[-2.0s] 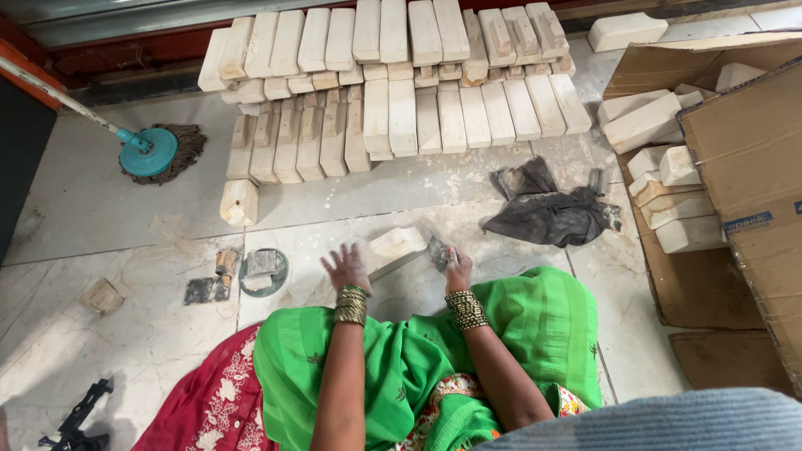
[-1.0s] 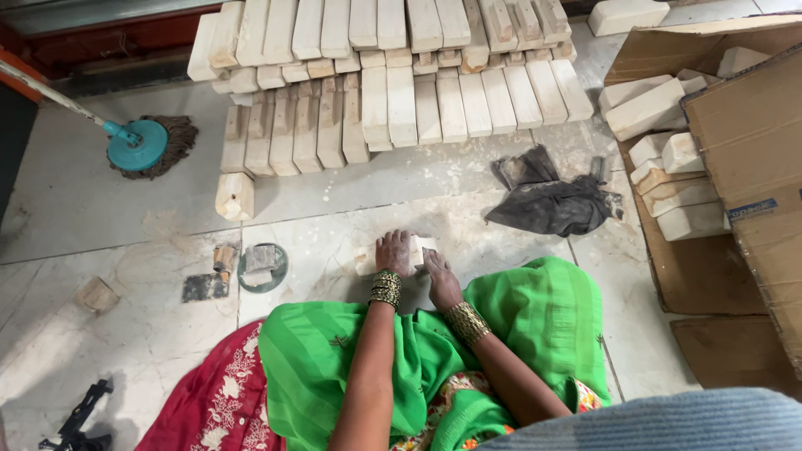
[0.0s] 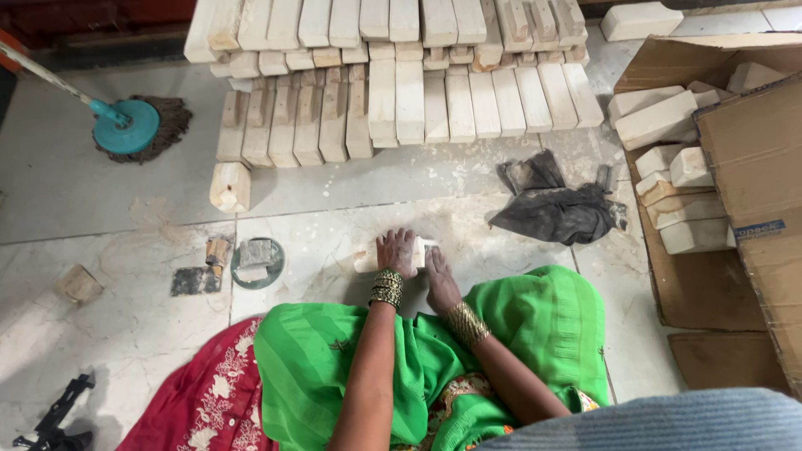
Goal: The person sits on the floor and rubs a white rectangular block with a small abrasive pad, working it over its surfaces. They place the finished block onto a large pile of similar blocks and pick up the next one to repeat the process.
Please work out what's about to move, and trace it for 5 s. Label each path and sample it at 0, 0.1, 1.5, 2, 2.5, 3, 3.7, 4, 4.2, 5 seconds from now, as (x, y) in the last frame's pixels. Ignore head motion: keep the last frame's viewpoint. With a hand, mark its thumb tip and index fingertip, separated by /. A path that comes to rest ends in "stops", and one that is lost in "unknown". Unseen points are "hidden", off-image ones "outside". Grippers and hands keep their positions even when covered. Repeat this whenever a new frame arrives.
white rectangular block: (397, 254) (397, 254) (413, 228) (381, 215) (392, 217) (420, 226) (415, 223) (429, 147) (432, 129) (424, 110)
small grey abrasive pad: (431, 256) (430, 260) (442, 242) (449, 239) (437, 250) (439, 256) (488, 222) (496, 226) (491, 230) (486, 248)
left hand: (414, 266)/(415, 229) (414, 265)/(414, 228) (419, 241)/(401, 199) (405, 229)/(365, 203) (410, 227)/(363, 199) (431, 239)/(387, 205) (417, 249)/(385, 226) (439, 176)/(401, 151) (447, 143)/(419, 113) (435, 124)/(423, 91)
right hand: (433, 275)/(423, 234) (434, 283)/(424, 241) (447, 253)/(438, 231) (453, 244)/(447, 229) (434, 249)/(431, 235) (435, 247)/(427, 231) (489, 220)/(483, 204) (498, 221)/(496, 204) (493, 226)/(488, 212) (489, 247)/(483, 232)

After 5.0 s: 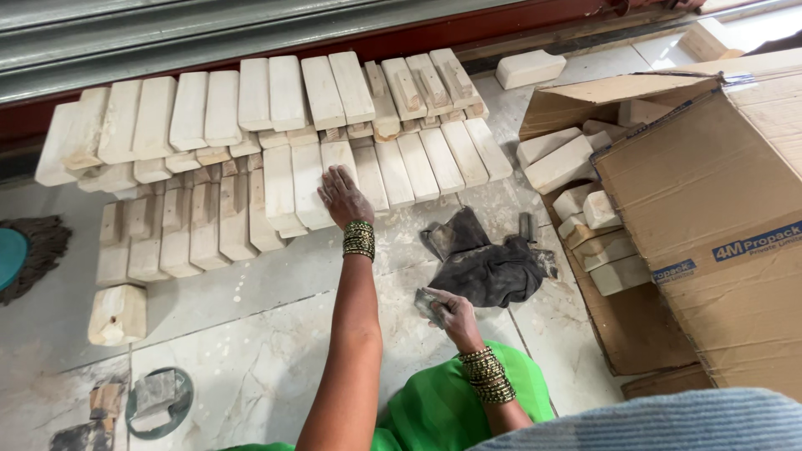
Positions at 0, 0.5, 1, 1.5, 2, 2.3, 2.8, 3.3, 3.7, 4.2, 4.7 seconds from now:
white rectangular block: (341, 174) (341, 172) (342, 172) (344, 174) (343, 174) (344, 172) (340, 173) (340, 172) (344, 174) (342, 176) (388, 239)
left hand: (355, 186)/(335, 156) (358, 185)/(341, 153) (373, 185)/(347, 152) (352, 182)/(331, 152) (368, 213)/(354, 167) (374, 205)/(349, 168) (345, 183)/(327, 157) (340, 178)/(312, 163) (347, 193)/(313, 179) (361, 194)/(320, 173) (349, 257)/(364, 208)

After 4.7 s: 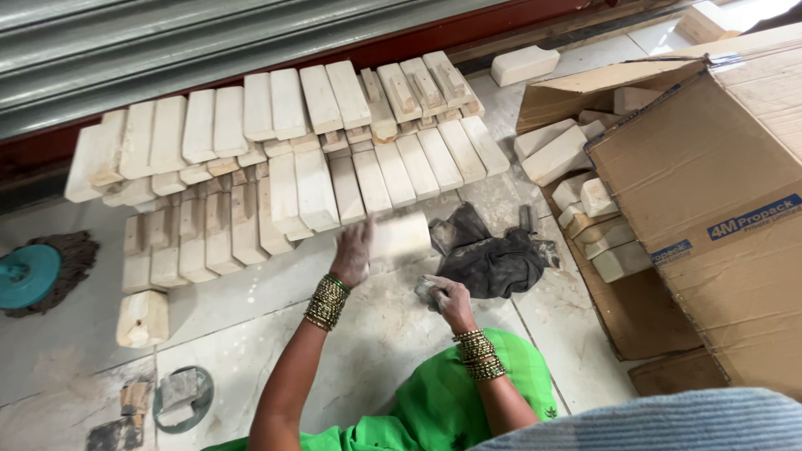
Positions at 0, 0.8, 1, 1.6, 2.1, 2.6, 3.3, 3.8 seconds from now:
white rectangular block: (393, 239) (333, 262) (353, 248) (344, 182) (342, 176) stops
left hand: (357, 259)/(368, 210) (368, 290)/(329, 261) (374, 284)/(359, 254) (371, 202)/(347, 175) (367, 192)/(342, 165) (357, 170)/(337, 157) (350, 220)/(342, 173) (346, 330)/(328, 290)

